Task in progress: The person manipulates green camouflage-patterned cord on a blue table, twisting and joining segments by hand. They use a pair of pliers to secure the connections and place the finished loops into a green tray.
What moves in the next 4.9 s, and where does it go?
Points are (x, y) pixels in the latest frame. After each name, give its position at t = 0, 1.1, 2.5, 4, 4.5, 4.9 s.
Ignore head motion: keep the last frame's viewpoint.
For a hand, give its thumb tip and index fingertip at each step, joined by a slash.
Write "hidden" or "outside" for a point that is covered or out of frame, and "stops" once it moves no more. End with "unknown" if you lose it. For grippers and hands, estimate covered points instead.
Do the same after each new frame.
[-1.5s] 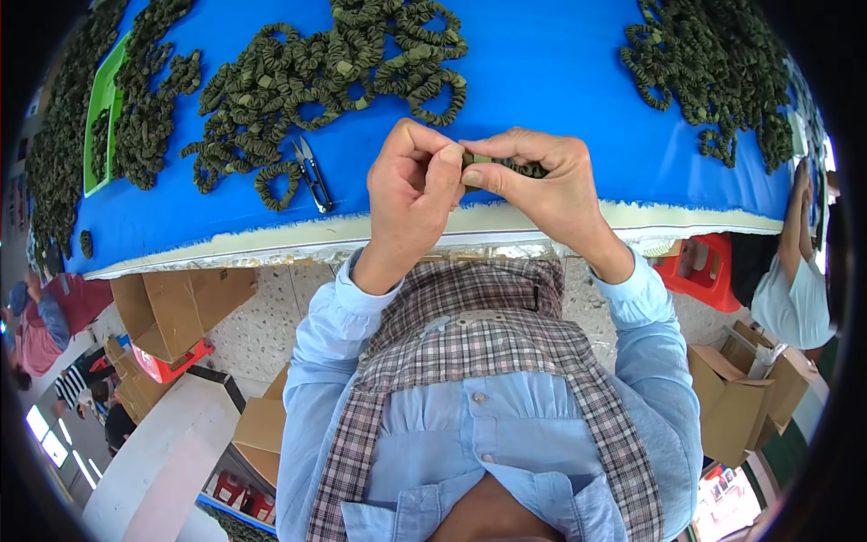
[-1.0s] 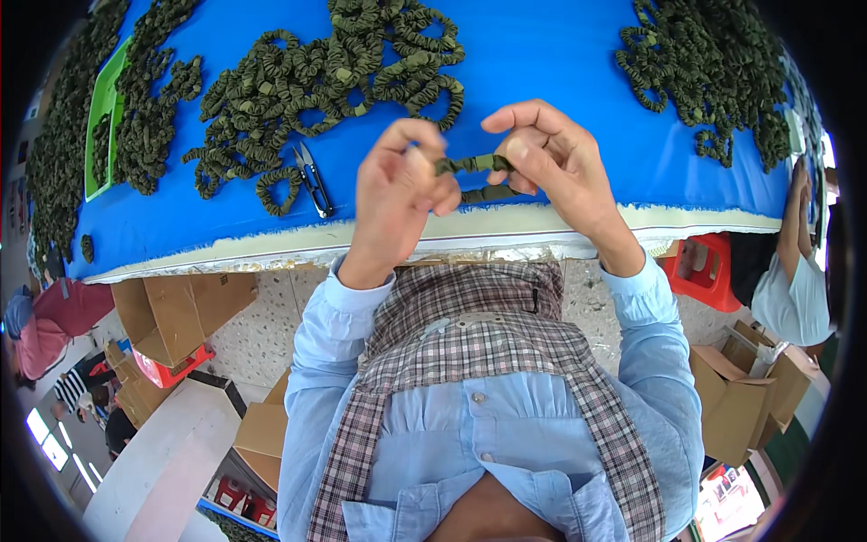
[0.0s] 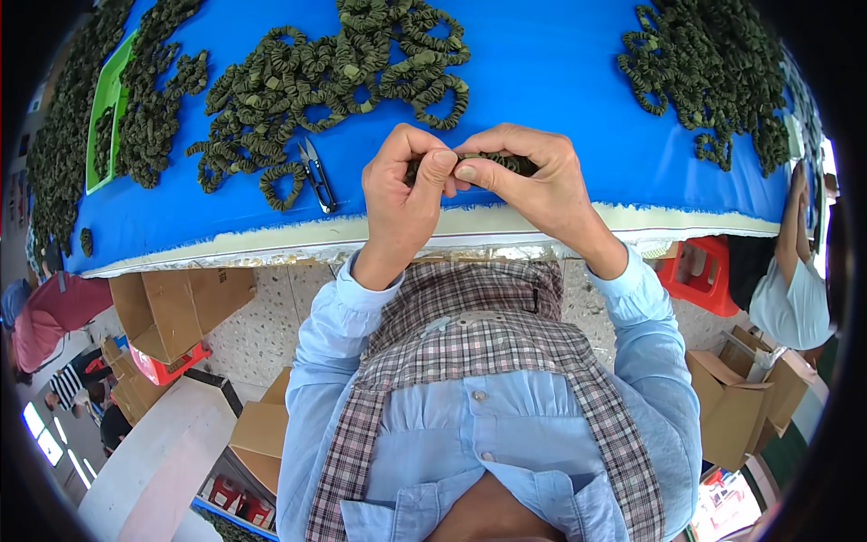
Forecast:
green ruched fabric loop: (477, 164) (466, 165) (466, 165) (484, 167) (463, 182) (472, 174)
left hand: (451, 147)/(443, 159) (430, 149)/(408, 144) (410, 145)/(428, 157) (436, 159)/(426, 131) (464, 188)/(463, 180) (432, 158)/(433, 180)
right hand: (468, 167)/(463, 160) (479, 164)/(472, 138) (534, 130)/(519, 113) (456, 183)/(452, 165) (490, 154)/(473, 136) (455, 188)/(454, 154)

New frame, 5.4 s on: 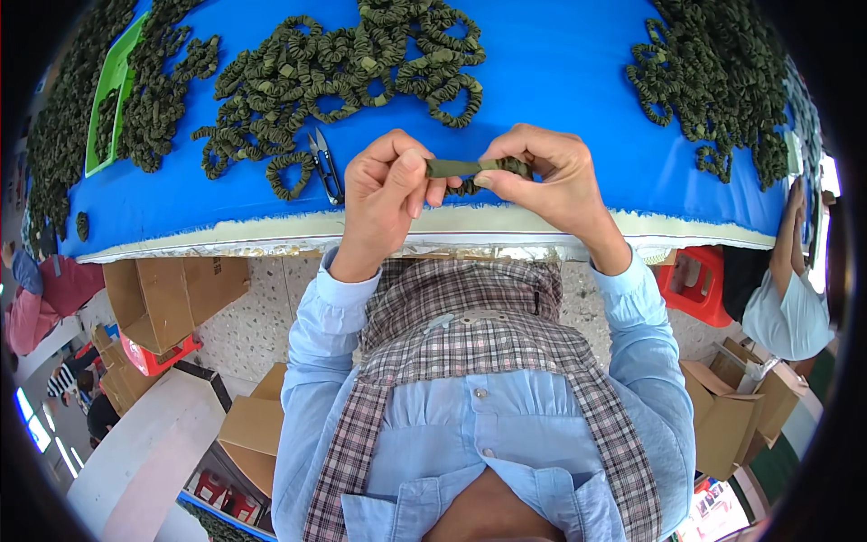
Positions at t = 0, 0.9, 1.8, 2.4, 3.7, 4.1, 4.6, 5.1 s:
green ruched fabric loop: (474, 172) (474, 178) (470, 138) (467, 134) (490, 161) (507, 157) (494, 155) (492, 148)
left hand: (409, 148)/(425, 170) (424, 157)/(419, 169) (448, 126)/(455, 127) (438, 125)/(442, 111) (454, 155)/(461, 168) (477, 142)/(473, 113) (429, 152)/(437, 110) (459, 138)/(455, 148)
right hand: (487, 177)/(485, 161) (453, 191)/(460, 160) (483, 141)/(470, 108) (489, 126)/(468, 97) (498, 160)/(510, 153) (496, 164)/(491, 133) (508, 156)/(505, 142) (498, 155)/(501, 123)

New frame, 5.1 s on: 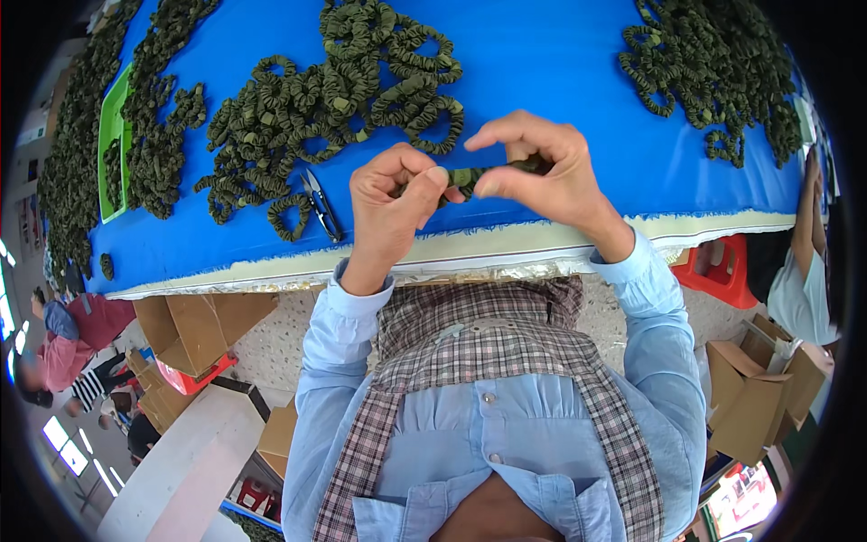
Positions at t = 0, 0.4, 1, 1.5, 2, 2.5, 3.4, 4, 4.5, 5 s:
green ruched fabric loop: (474, 178) (480, 179) (470, 185) (478, 177) (458, 161) (468, 171) (490, 188) (484, 175) (488, 175) (492, 171)
left hand: (440, 172)/(437, 182) (450, 181)/(447, 192) (430, 171)/(434, 190) (429, 176)/(435, 190) (430, 153)/(440, 148) (413, 155)/(422, 162) (448, 174)/(444, 152) (470, 165)/(470, 164) (447, 157)/(452, 133) (444, 161)/(449, 129)
right hand: (480, 184)/(480, 149) (485, 194)/(485, 177) (502, 156)/(484, 134) (483, 187)/(479, 173) (484, 154)/(471, 120) (515, 133)/(490, 121) (464, 206)/(454, 173) (514, 129)/(504, 122) (466, 201)/(457, 166) (474, 188)/(467, 172)

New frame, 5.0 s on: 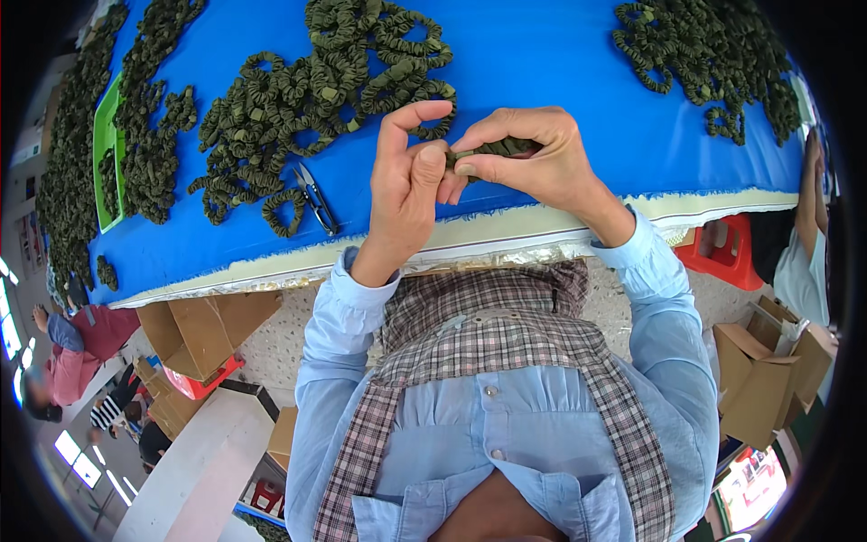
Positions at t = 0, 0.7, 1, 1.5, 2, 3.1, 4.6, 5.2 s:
green ruched fabric loop: (488, 152) (472, 153) (476, 160) (470, 155) (469, 146) (453, 150) hidden hidden
left hand: (437, 144)/(440, 112) (447, 156)/(443, 165) (443, 162)/(443, 169) (412, 156)/(425, 161) (423, 140)/(435, 144) (422, 104)/(425, 97) outside (343, 118)/(346, 76)
right hand: (469, 170)/(461, 154) (474, 170)/(462, 130) (466, 174)/(452, 154) (471, 165)/(462, 142) (470, 159)/(458, 127) (485, 178)/(528, 183) outside (438, 43)/(424, 15)

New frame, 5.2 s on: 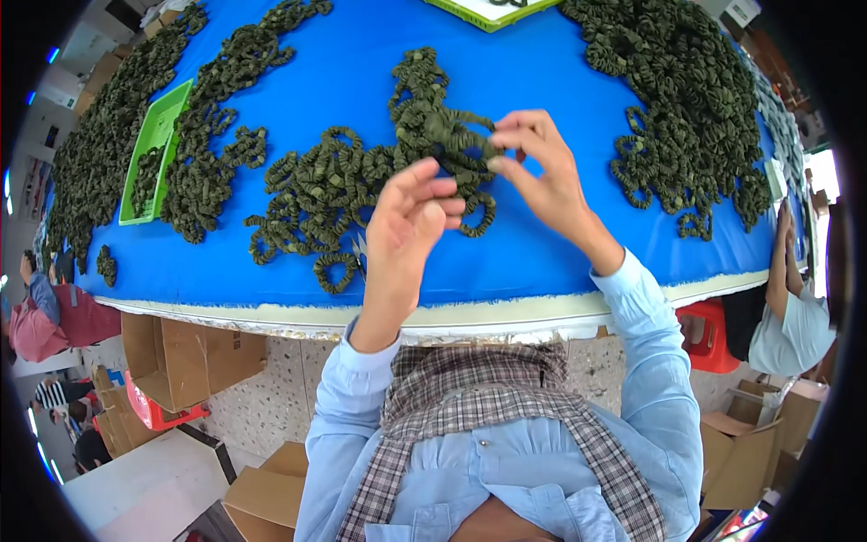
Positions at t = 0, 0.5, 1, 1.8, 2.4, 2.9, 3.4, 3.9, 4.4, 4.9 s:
green ruched fabric loop: (463, 141) (494, 205) (500, 231) (504, 268) (499, 267) (501, 260) (493, 255) (488, 256) (482, 253) (490, 261)
left hand: (444, 204)/(439, 173) (474, 214)/(466, 182) (487, 227)/(483, 205) (483, 253)/(477, 238) (460, 258)/(460, 228) (468, 257)/(471, 227) (452, 251)/(457, 227) (475, 248)/(471, 256) (442, 243)/(446, 252) (468, 245)/(474, 256)
right hand: (497, 164)/(494, 142) (527, 210)/(527, 178) (524, 220)/(524, 194) (497, 285)/(486, 246) (495, 280)/(495, 264) (498, 260)/(492, 250) (497, 256)/(495, 250) (502, 243)/(496, 230) (497, 253)/(496, 243) (490, 266)/(481, 225)

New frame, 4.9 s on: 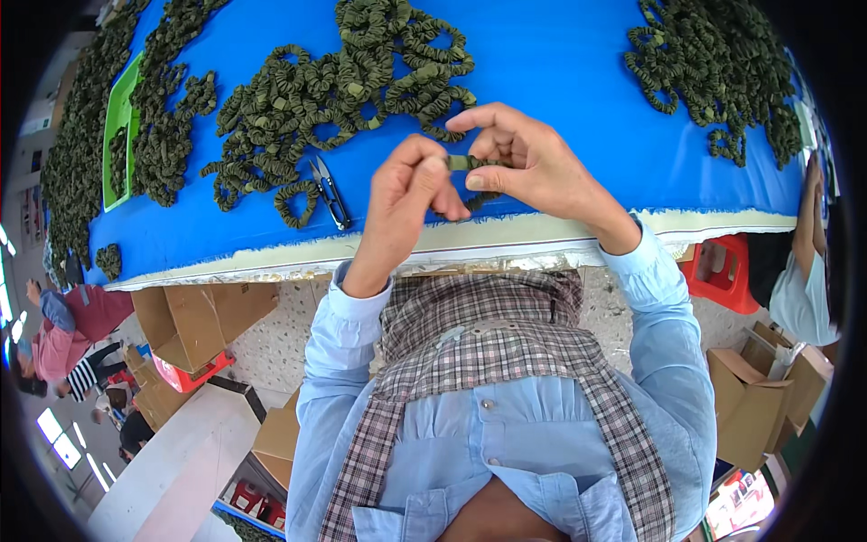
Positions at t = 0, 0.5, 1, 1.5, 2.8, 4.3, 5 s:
green ruched fabric loop: (471, 172) (479, 169) (480, 170) (457, 162) (459, 171) (474, 168) (460, 140)
left hand: (439, 154)/(449, 167) (442, 158)/(447, 172) (440, 158)/(442, 173) (392, 150)/(401, 161) (408, 149)/(414, 172) (448, 154)/(435, 157) (425, 138)/(422, 134)
right hand: (472, 178)/(457, 127) (461, 176)/(458, 149) (465, 171)/(458, 158) (472, 166)/(466, 143) (475, 169)/(482, 163) (468, 168)/(467, 157) (488, 125)/(481, 102)

